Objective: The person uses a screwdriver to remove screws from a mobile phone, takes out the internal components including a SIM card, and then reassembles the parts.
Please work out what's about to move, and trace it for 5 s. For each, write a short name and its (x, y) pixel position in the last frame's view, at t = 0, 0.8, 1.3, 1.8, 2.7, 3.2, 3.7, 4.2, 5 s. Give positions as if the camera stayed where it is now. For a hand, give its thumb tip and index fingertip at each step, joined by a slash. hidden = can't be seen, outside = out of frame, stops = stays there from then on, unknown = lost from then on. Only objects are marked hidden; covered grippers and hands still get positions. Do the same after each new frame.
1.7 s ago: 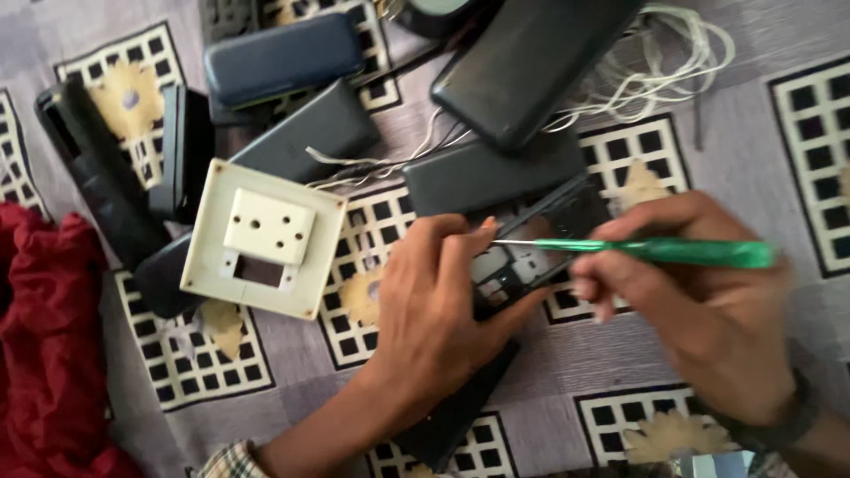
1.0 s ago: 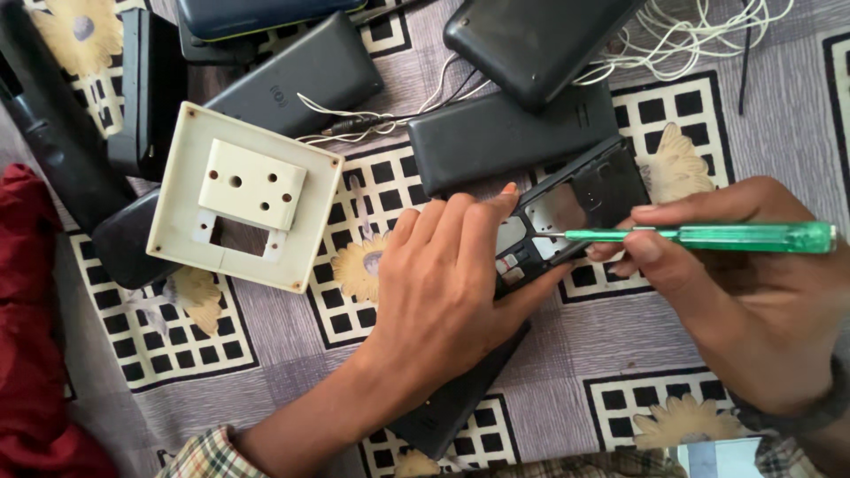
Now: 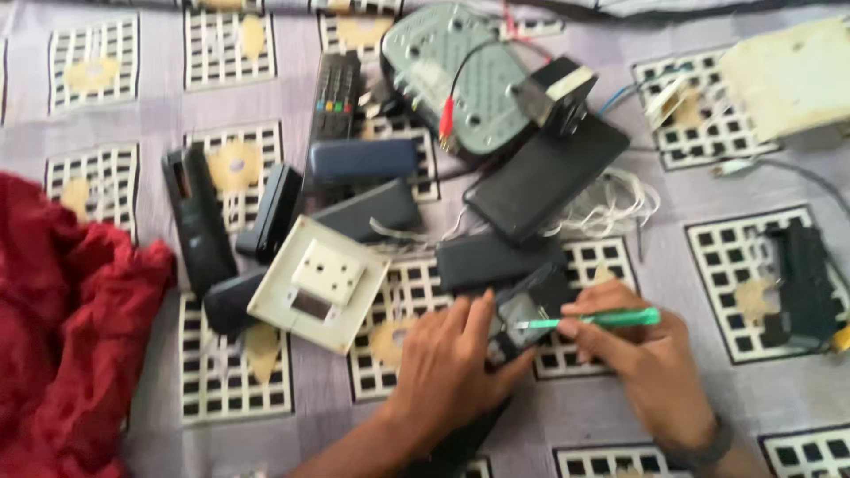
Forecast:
green-handled screwdriver: (591, 320) (606, 300) (591, 334) (561, 346) (582, 345) (638, 305) (606, 313) (628, 298) (657, 291)
black mobile phone with open back: (523, 313) (536, 314) (532, 321) (530, 316) (527, 322) (534, 316) (533, 322) (544, 307) (547, 307)
left hand: (526, 357)/(487, 294) (533, 363)/(511, 283) (531, 369)/(497, 299) (531, 368)/(495, 310) (530, 367)/(490, 323) (541, 361)/(502, 291) (510, 389)/(514, 292) (509, 366)/(517, 294) (512, 365)/(522, 294)
right hand: (565, 327)/(568, 310) (612, 292)/(619, 271) (589, 347)/(589, 322) (575, 373)/(567, 345) (579, 360)/(571, 344) (630, 306)/(635, 279) (594, 319)/(603, 297) (625, 305)/(630, 287) (655, 297)/(670, 279)

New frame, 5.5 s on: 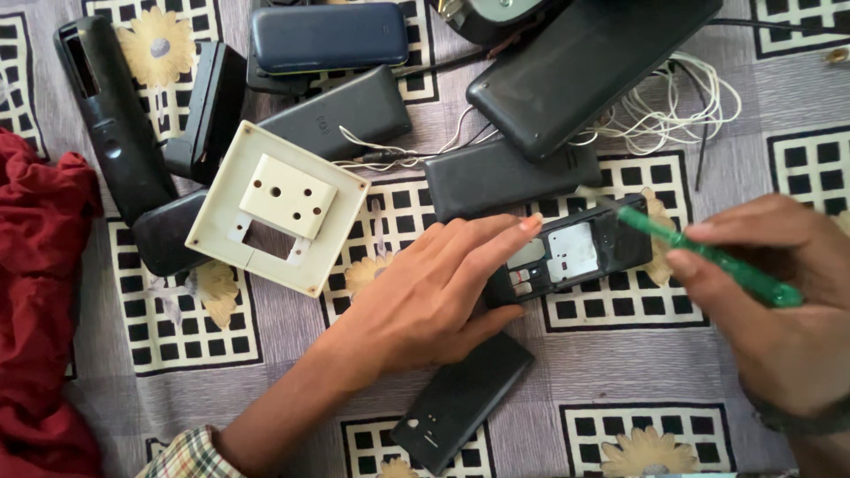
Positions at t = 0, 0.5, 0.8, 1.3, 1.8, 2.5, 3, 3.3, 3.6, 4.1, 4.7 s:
green-handled screwdriver: (688, 244) (757, 244) (686, 255) (631, 286) (618, 278) (631, 345) (624, 354) (621, 352) (616, 352) (607, 366) (598, 351)
left hand: (519, 317)/(527, 219) (516, 318)/(519, 207) (519, 319)/(523, 204) (515, 324)/(526, 199) (518, 322)/(527, 203) (530, 337)/(521, 221) (531, 347)/(521, 234) (529, 347)/(521, 234) (528, 348)/(531, 240) (525, 333)/(550, 248) (522, 328)/(531, 233)
right hand: (686, 251)/(712, 223) (845, 227)/(798, 235) (706, 237)/(699, 235) (640, 302)/(637, 269) (629, 302)/(620, 271) (616, 372)/(642, 327) (620, 371)/(633, 347) (619, 364)/(632, 346) (612, 375)/(628, 355) (601, 414)/(614, 382) (578, 378)/(599, 357)

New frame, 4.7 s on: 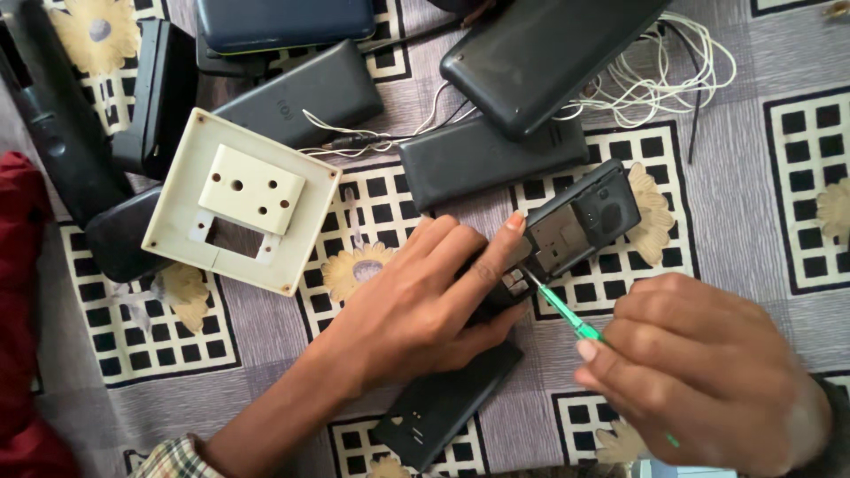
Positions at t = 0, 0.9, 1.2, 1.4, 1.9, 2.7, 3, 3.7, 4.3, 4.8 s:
green-handled screwdriver: (592, 340) (599, 330) (599, 333) (594, 308) (618, 272) (596, 273) (596, 271) (606, 266) (611, 269) (623, 255)
black mobile phone with open back: (556, 239) (549, 236) (550, 233) (543, 225) (555, 234) (552, 237) (540, 239) (530, 239) (530, 231) (533, 253)
left hand: (512, 315)/(517, 216) (512, 315)/(502, 214) (511, 314)/(504, 214) (510, 305)/(495, 202) (529, 320)/(508, 213) (516, 317)/(507, 213) (510, 320)/(501, 215) (502, 320)/(486, 206) (499, 316)/(489, 203) (498, 332)/(501, 221)
right hand: (572, 368)/(593, 348) (575, 353)/(596, 334) (577, 357)/(587, 338) (592, 334)/(600, 319) (637, 291)/(620, 253) (635, 303)/(614, 275) (643, 301)/(589, 270) (613, 282)/(618, 265) (626, 282)/(650, 266) (638, 274)/(651, 250)

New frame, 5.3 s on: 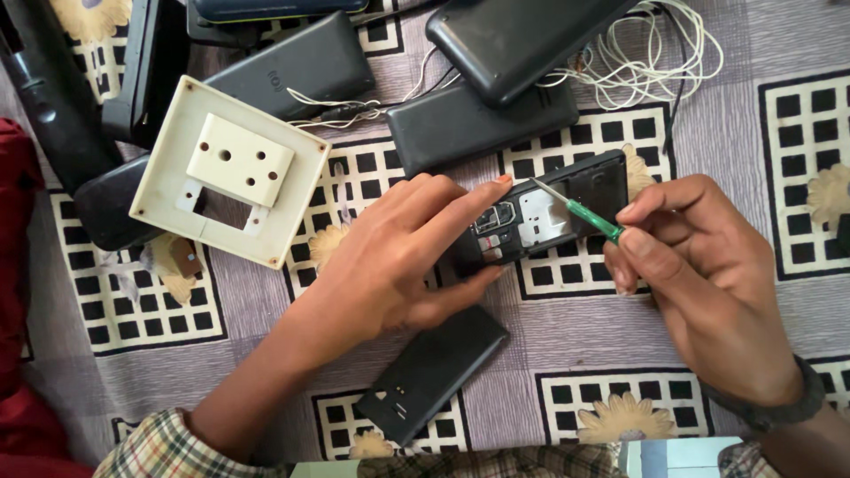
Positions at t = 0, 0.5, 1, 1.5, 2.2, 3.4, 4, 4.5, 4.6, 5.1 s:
green-handled screwdriver: (611, 231) (591, 238) (590, 241) (594, 254) (596, 261) (569, 286) (555, 295) (563, 300) (554, 301) (563, 308)
small silver metal shield plate: (182, 256) (182, 256) (168, 270) (186, 297) (216, 339) (474, 261) (468, 282) (477, 279) (475, 278) (470, 276)
left hand: (490, 276)/(500, 175) (387, 244)/(388, 223) (196, 271)/(161, 244) (190, 280)/(185, 252) (220, 325)/(214, 316) (470, 292)/(472, 235) (461, 298)/(442, 269) (454, 287)/(462, 260) (454, 277)/(470, 256) (448, 272)/(463, 259)
right hand: (636, 238)/(631, 218) (593, 258)/(605, 225) (584, 251)/(602, 227) (587, 265)/(599, 240) (593, 276)/(604, 246) (585, 307)/(580, 272) (576, 320)/(573, 294) (577, 324)/(576, 293) (573, 330)/(565, 297) (576, 343)/(554, 305)

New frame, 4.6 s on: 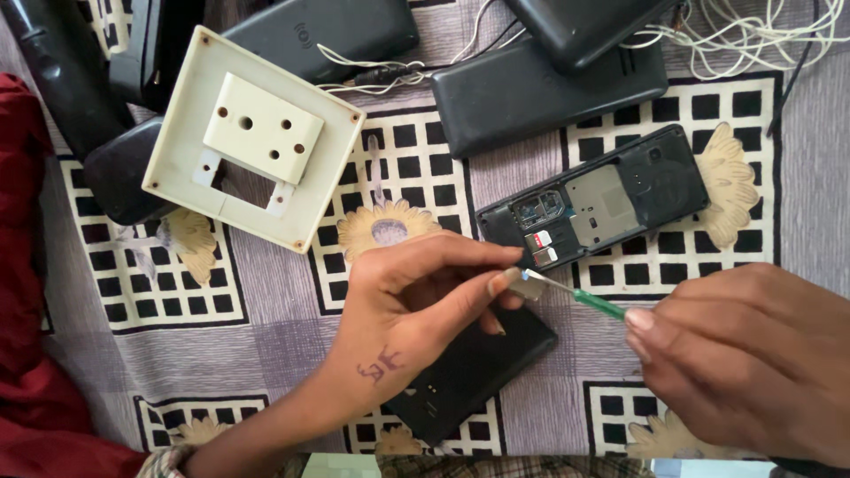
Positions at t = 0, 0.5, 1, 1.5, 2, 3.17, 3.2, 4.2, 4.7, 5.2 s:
green-handled screwdriver: (619, 312) (627, 319) (602, 313) (646, 315) (645, 295) (626, 261) (625, 261) (646, 271) (644, 269) (661, 264)
small silver metal shield plate: (525, 283) (518, 279) (524, 291) (521, 294) (526, 291) (536, 343) (537, 344) (553, 360) (563, 366) (561, 368)
left hand: (500, 280)/(520, 254) (492, 274)/(511, 256) (490, 281)/(514, 266) (489, 284)/(504, 266) (492, 280)/(513, 268) (519, 328)/(537, 299) (520, 330)/(538, 301) (522, 354)/(553, 334) (526, 352)/(549, 334) (527, 356)/(556, 340)
right hand: (636, 345)/(639, 314) (637, 357)/(620, 319) (609, 335)/(623, 315) (655, 340)/(672, 306) (647, 325)/(655, 279) (583, 385)/(551, 350) (583, 386)/(552, 353) (578, 376)/(580, 350) (598, 379)/(590, 352) (587, 382)/(588, 357)

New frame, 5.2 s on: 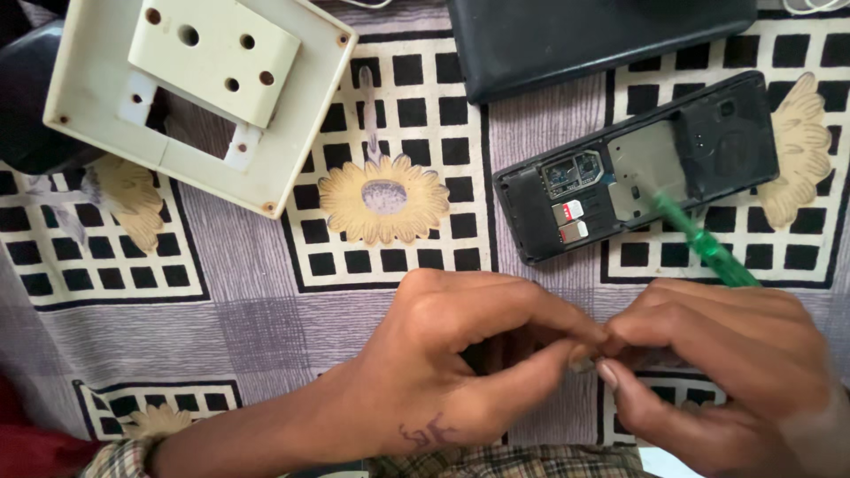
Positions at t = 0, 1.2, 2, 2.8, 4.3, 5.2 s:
green-handled screwdriver: (704, 243) (701, 236) (716, 238) (729, 242) (725, 259) (724, 258)
small silver metal shield plate: (584, 360) (585, 376) (583, 357) (590, 381) (593, 365) (595, 361)
right hand: (605, 371)/(608, 344) (608, 386)/(609, 353) (602, 372)/(599, 348) (618, 385)/(618, 368) (621, 375)/(613, 355) (616, 372)/(616, 351)

